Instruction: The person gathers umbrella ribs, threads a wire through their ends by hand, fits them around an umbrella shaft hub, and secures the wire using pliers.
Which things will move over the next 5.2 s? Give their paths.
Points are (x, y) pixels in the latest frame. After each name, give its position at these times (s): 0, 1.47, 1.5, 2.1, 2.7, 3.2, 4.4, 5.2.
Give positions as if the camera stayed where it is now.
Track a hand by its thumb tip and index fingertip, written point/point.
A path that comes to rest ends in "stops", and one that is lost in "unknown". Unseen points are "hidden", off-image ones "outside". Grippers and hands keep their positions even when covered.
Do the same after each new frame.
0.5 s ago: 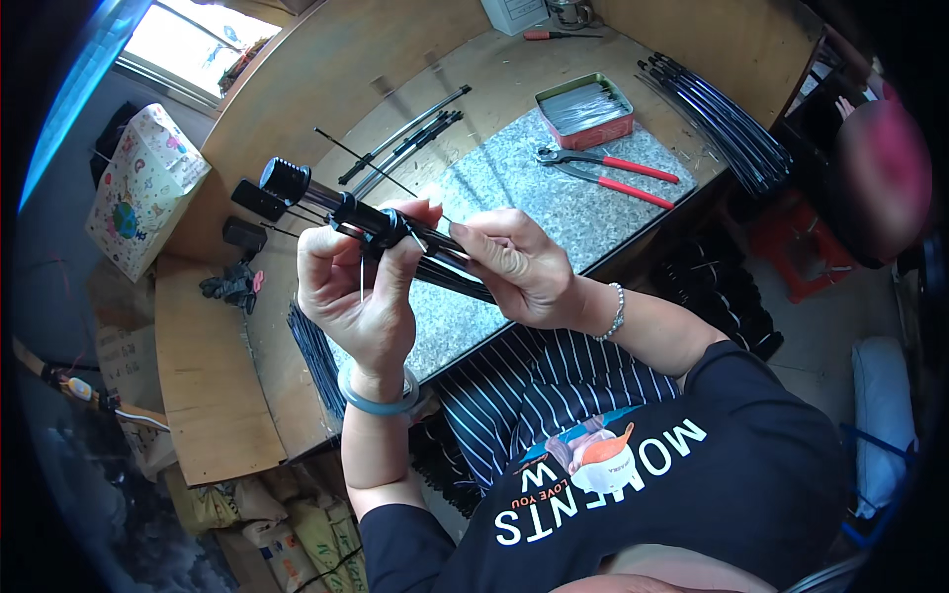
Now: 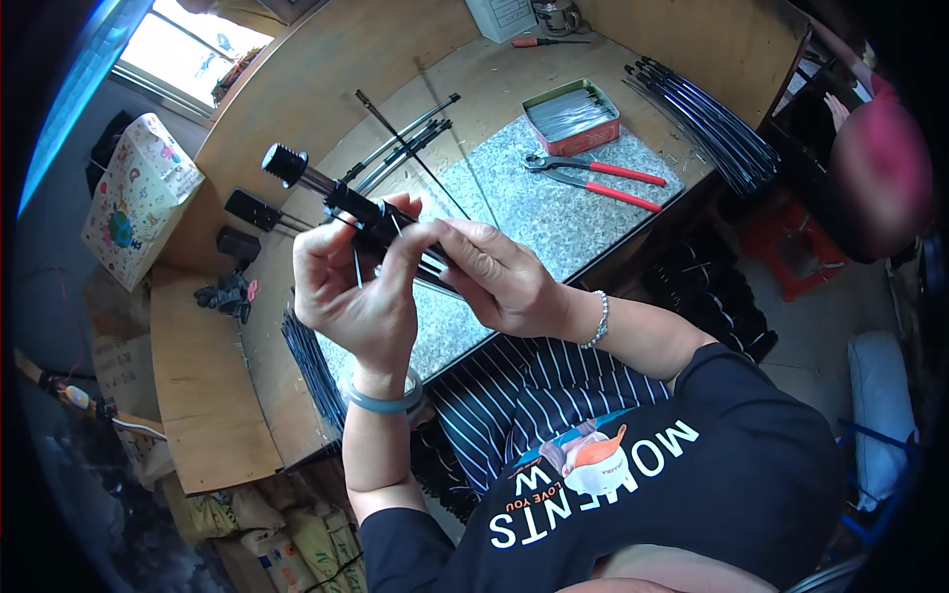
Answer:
black umbrella shaft with ribs: (383, 225) (399, 221) (403, 216) (404, 212) (396, 219) (388, 234) (428, 347) (434, 344)
thin silver wire: (380, 237) (391, 215) (394, 210) (398, 195) (393, 208) (397, 216) (449, 333) (446, 331)
left hand: (408, 220)/(360, 224) (412, 234)/(388, 181) (408, 231)/(387, 179) (396, 219)/(374, 155) (378, 238)/(357, 162) (414, 239)/(358, 174) (470, 313)/(463, 283) (459, 311)/(455, 284)
right hand: (451, 269)/(432, 225) (449, 272)/(443, 240) (450, 271)/(444, 240) (446, 260)/(442, 240) (437, 272)/(437, 244) (445, 280)/(446, 255) (501, 377)/(498, 279) (610, 186)/(620, 170)

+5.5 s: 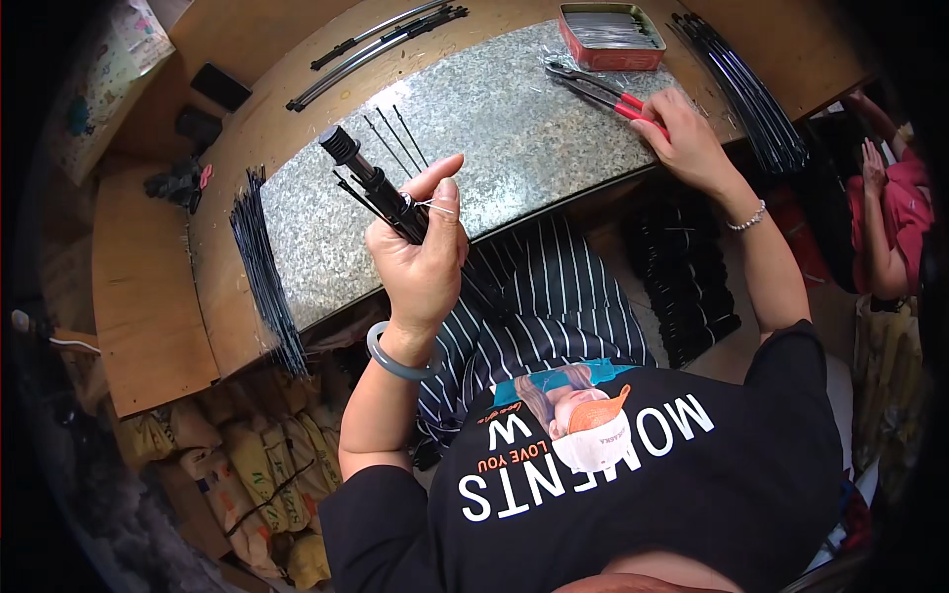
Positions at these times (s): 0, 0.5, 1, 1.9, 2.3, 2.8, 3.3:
black umbrella shaft with ribs: (411, 222) (419, 214) (427, 207) (428, 237) (427, 235) stops
red-handled pliers: (608, 96) (545, 176) (550, 191) (554, 237) (549, 237) (541, 238) (537, 231)
thin silver wire: (429, 205) (437, 199) (445, 194) (448, 227) (446, 227) (435, 219) (437, 219)
right hand: (640, 130)/(645, 116) (611, 200)/(607, 177) (630, 215)/(632, 188) (602, 264)/(598, 218) (606, 303)/(589, 243) (600, 289)/(557, 211) (592, 266)/(566, 229)

